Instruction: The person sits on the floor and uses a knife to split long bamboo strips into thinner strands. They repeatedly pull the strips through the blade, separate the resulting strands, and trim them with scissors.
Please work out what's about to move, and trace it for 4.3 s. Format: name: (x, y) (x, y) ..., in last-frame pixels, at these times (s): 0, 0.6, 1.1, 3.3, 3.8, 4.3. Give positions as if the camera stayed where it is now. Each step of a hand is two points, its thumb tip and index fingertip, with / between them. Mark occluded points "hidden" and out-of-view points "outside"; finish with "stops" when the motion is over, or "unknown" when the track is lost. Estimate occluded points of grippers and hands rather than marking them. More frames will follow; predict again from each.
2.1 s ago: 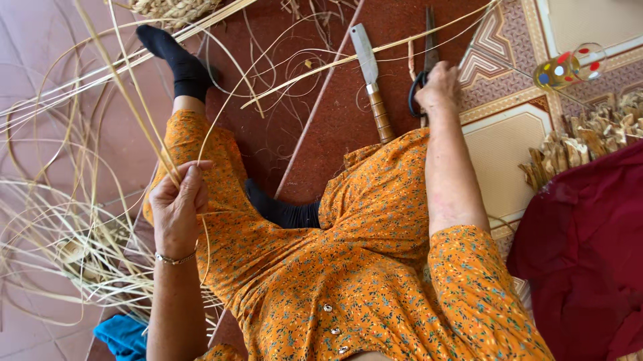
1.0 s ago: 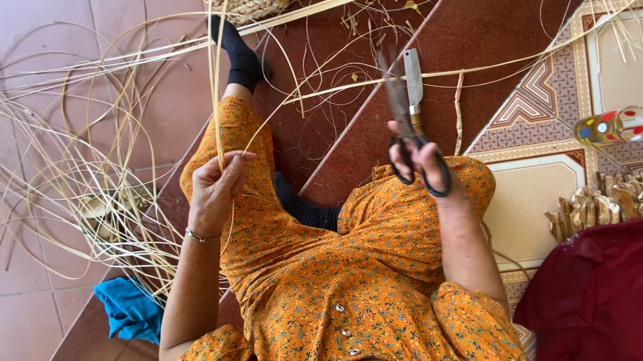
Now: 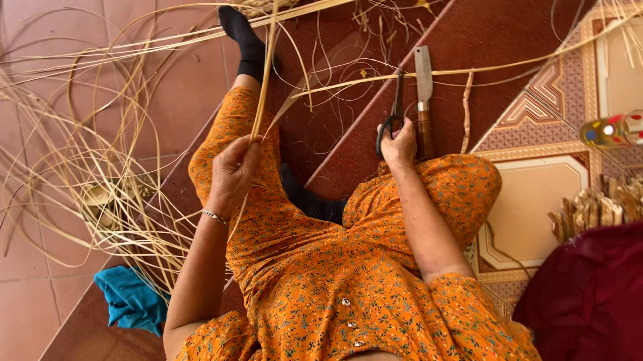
black-handled scissors: (396, 112) (417, 101) (418, 112) stops
bunch of split bamboo strands: (263, 90) (291, 117) (337, 133) hidden hidden hidden
left hand: (260, 143)/(263, 138) (265, 170)/(272, 160) (286, 182)/(298, 172) (143, 237)/(142, 225) (162, 184)/(167, 180) (201, 149)/(195, 144)
right hand: (377, 118)/(402, 109) (387, 114)/(402, 100) (366, 110)/(357, 113) (362, 134)/(363, 132) (359, 138)/(366, 136) (366, 138)/(374, 138)

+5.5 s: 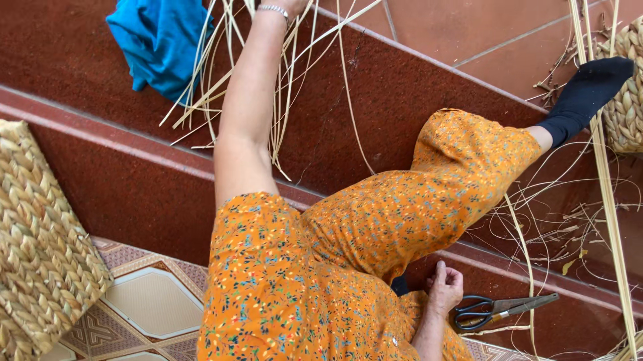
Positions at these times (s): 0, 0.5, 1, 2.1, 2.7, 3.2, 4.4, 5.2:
black-handled scissors: (492, 309) (492, 309) (492, 309) (492, 309) (492, 309) (492, 309) (482, 287) (505, 334)
wooden-handled knife: (512, 312) (512, 312) (512, 312) (512, 312) (512, 312) (512, 312) (502, 299) (507, 343)
long bamboo strip: (528, 266) (528, 266) (528, 266) (528, 266) (528, 266) (528, 266) (519, 293) (535, 314)
thin bamboo strand: (347, 85) (347, 85) (347, 85) (324, 89) (267, 133) hidden hidden hidden
right hand: (444, 247)/(445, 258) (439, 255)/(440, 266) (444, 249)/(443, 260) (445, 241)/(443, 250) (435, 243)/(433, 245) (489, 277)/(490, 280) (478, 283)/(497, 298) (524, 322)/(533, 320)

